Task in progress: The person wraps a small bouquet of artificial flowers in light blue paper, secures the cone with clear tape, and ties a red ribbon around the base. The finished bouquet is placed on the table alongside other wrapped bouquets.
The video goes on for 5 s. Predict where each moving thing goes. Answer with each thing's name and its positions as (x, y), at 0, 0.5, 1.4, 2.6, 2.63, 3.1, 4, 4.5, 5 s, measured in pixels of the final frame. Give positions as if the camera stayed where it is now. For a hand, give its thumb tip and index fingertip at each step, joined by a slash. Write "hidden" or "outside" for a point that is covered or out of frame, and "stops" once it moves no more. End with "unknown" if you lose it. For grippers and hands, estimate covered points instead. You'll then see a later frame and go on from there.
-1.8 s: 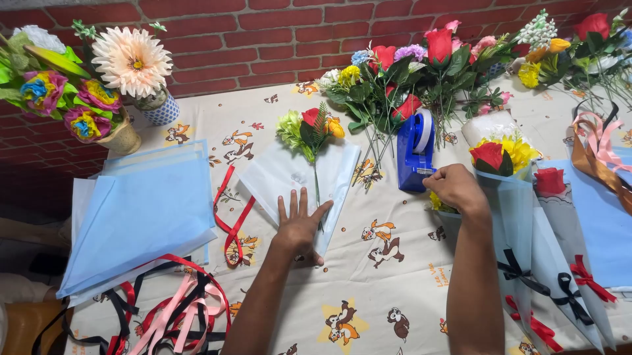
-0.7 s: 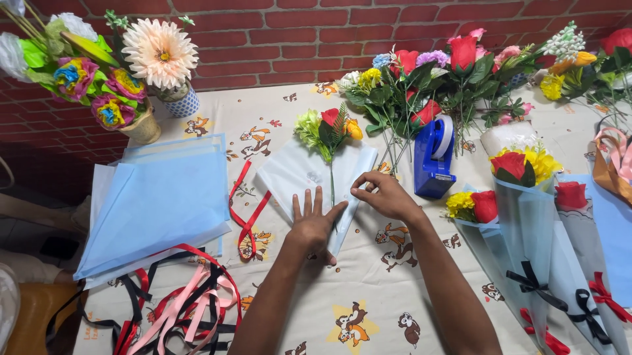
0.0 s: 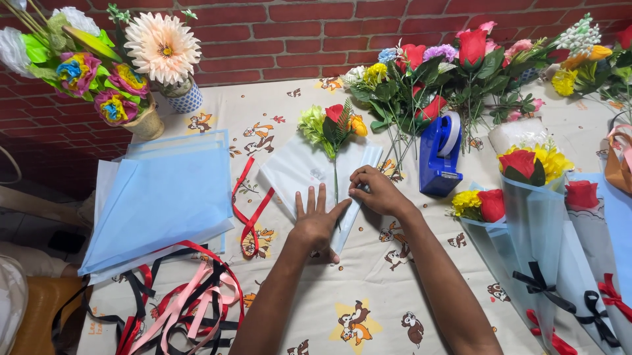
small artificial flower bouquet: (332, 128) (332, 128) (332, 128) (332, 128) (332, 128) (332, 128) (330, 116) stops
folded light blue wrapping paper: (322, 180) (323, 180) (323, 179) (323, 179) (323, 179) (323, 179) (321, 165) (325, 167) (325, 172)
left hand: (333, 267)/(349, 198) (332, 267)/(350, 198) (338, 268)/(350, 198) (338, 268)/(350, 198) (338, 268)/(350, 198) (339, 267)/(350, 199) (347, 248)/(340, 170) (332, 191)/(333, 178) (338, 248)/(336, 242)
right hand: (351, 192)/(352, 192) (352, 193)/(350, 183) (351, 190)/(349, 180) (354, 192)/(350, 182) (354, 192)/(350, 181) (346, 182)/(349, 182) (344, 223)/(342, 220) (346, 239)/(345, 243) (346, 239)/(345, 239)

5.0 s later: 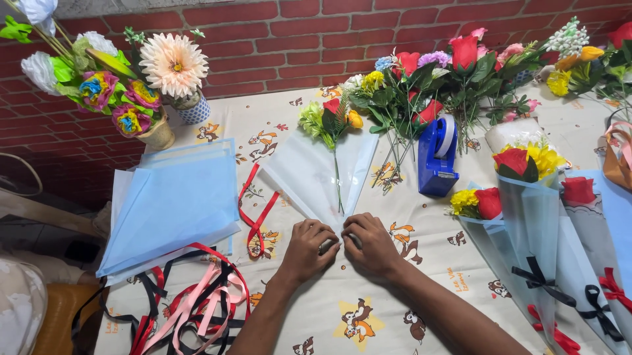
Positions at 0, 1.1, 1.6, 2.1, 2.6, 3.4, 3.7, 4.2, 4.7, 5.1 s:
left hand: (338, 246)/(336, 241) (337, 241)/(334, 241) (337, 239)/(334, 238) (337, 242)/(336, 242) (326, 233)/(322, 238) (337, 244)/(338, 238) (339, 244)/(338, 238) (332, 238)/(332, 232) (325, 232)/(324, 218) (326, 233)/(323, 213)
right hand: (345, 237)/(344, 237) (340, 242)/(343, 242) (339, 241)/(345, 242) (340, 239)/(342, 240) (336, 244)/(342, 245) (340, 239)/(346, 240) (340, 240)/(344, 238) (336, 241)/(348, 247) stops

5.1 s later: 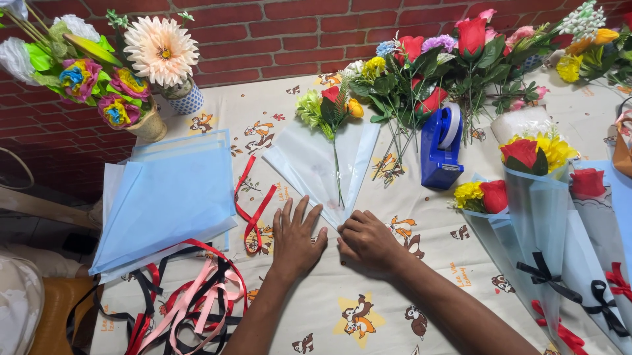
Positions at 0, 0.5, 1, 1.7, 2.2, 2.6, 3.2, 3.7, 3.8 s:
left hand: (325, 229)/(322, 208) (325, 229)/(321, 207) (325, 227)/(321, 206) (339, 242)/(338, 232) (341, 247)/(339, 238) stops
right hand: (333, 240)/(348, 244) (331, 240)/(348, 244) (332, 240)/(349, 246) (343, 228)/(350, 240) (349, 219)/(342, 213) (348, 224)/(368, 197) (353, 216)/(362, 201) (358, 205)/(365, 221) (363, 202)/(367, 226)

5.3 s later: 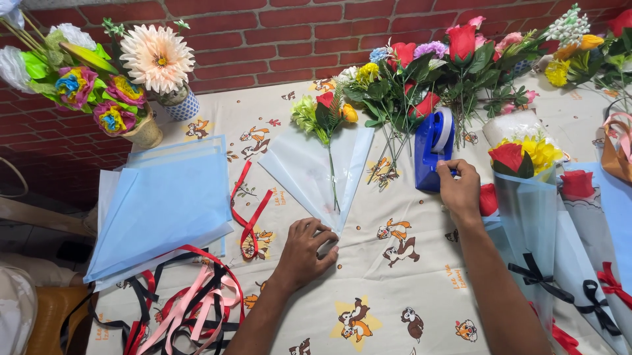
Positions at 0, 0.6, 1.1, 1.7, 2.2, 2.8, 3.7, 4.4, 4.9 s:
right hand: (443, 163)/(442, 165) (446, 173)/(447, 179) (444, 183)/(444, 184) (376, 210)/(368, 209) (337, 225)/(337, 226) (336, 228)/(334, 229) (334, 226)/(339, 210) (346, 223)/(346, 214) (341, 232)/(341, 229)

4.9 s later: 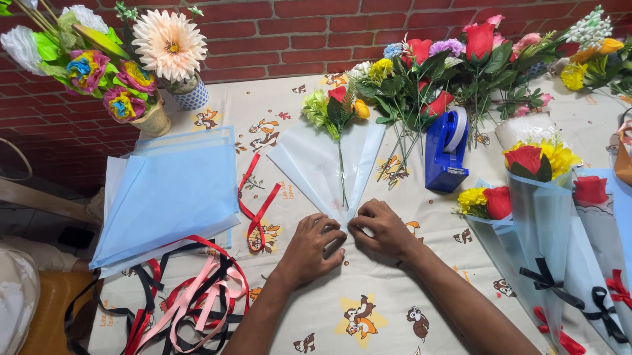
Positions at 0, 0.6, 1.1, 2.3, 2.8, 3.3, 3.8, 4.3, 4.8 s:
left hand: (343, 252)/(344, 237) (343, 251)/(344, 237) (343, 250)/(344, 237) (342, 250)/(344, 236) (342, 249)/(344, 237) (342, 251)/(344, 237) (332, 230)/(331, 225) stops
right hand: (351, 229)/(350, 226) (348, 229)/(345, 224) (347, 229)/(342, 226) (348, 226)/(344, 222) (346, 227)/(340, 222) (351, 223)/(348, 222) (357, 212)/(357, 207) stops

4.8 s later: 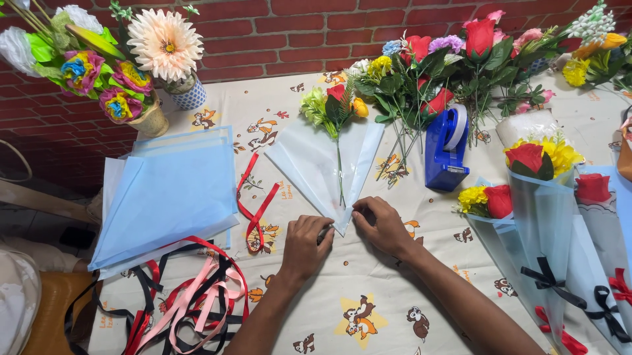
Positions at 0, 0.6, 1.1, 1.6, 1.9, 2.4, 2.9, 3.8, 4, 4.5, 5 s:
left hand: (333, 230)/(333, 223) (336, 229)/(333, 221) (347, 237)/(342, 226) (347, 232)/(342, 228) (342, 228)/(340, 226) (345, 231)/(340, 225) (341, 223)/(342, 230) stops
right hand: (355, 213)/(354, 208) (355, 213)/(354, 205) (356, 218)/(353, 213) (357, 215)/(354, 211) (357, 215)/(356, 211) (349, 219)/(358, 212) (348, 225)/(355, 219) (348, 225)/(354, 220) (348, 225)/(354, 219) (346, 223)/(350, 221) (349, 227)/(347, 228)

